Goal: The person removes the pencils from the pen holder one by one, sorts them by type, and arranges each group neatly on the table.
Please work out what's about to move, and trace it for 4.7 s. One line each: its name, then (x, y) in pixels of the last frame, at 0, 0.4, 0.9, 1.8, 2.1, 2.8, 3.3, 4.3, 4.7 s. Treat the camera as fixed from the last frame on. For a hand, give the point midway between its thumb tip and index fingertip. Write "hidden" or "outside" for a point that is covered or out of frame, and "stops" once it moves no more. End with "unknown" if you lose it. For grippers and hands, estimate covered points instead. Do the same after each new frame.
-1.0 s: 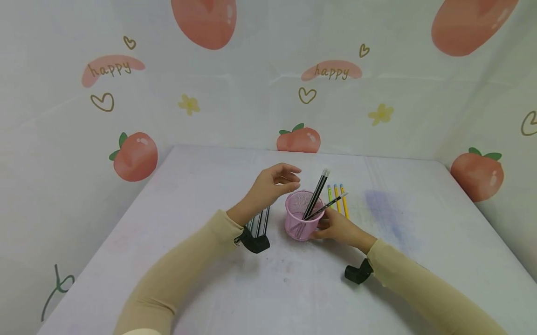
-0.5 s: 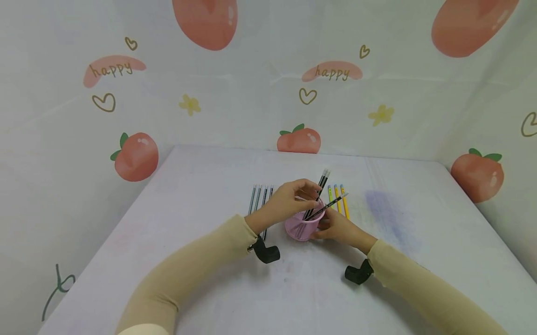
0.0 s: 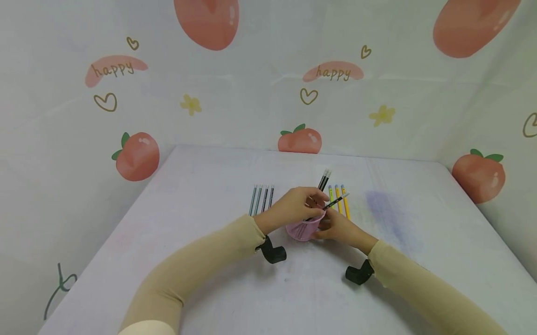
black pencil with white markings: (324, 208) (325, 210) (322, 205) (278, 154) (263, 159) (248, 192) (244, 212) stops
left hand: (324, 209) (324, 214) (323, 207) (274, 140) (260, 139) (247, 175) (244, 195) stops

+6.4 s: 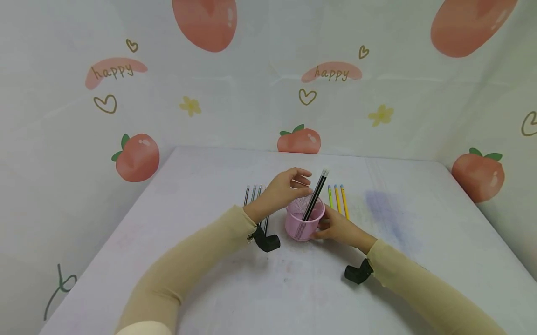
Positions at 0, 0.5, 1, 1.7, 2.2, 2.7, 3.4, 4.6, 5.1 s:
black pencil with white eraser: (311, 202) (312, 203) (319, 209) (314, 201) (298, 169) (262, 149) (240, 185) (236, 214) (236, 214)
left hand: (311, 183) (318, 192) (322, 204) (318, 195) (299, 159) (258, 134) (238, 166) (236, 198) (236, 198)

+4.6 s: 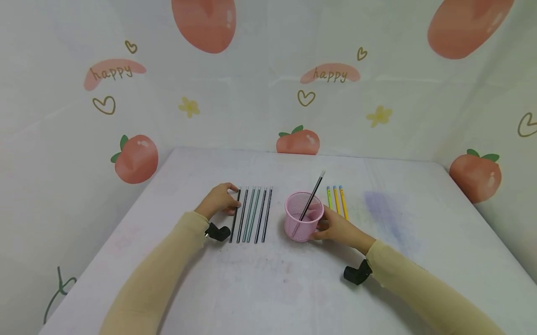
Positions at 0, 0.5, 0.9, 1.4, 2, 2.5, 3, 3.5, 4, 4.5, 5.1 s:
black pencil with white eraser: (309, 203) (309, 203) (309, 203) (309, 203) (309, 203) (311, 202) (321, 213) (309, 199) (276, 153) (241, 167) (228, 207)
left hand: (235, 199) (236, 199) (236, 199) (243, 177) (299, 180) (317, 195) (323, 216) (313, 194) (273, 138) (236, 144) (227, 186)

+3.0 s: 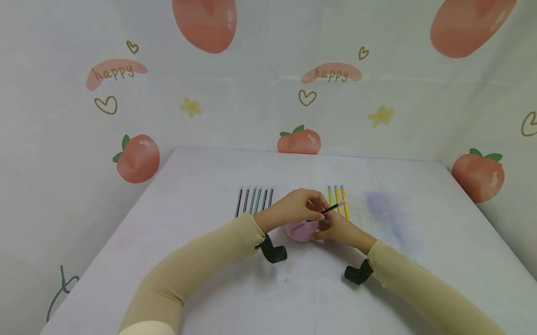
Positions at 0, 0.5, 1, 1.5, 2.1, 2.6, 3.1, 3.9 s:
black pencil with white eraser: (322, 213) (311, 199) (277, 153) (242, 167) (229, 207) (228, 213) stops
left hand: (324, 216) (314, 194) (274, 138) (237, 144) (228, 186) (228, 196) stops

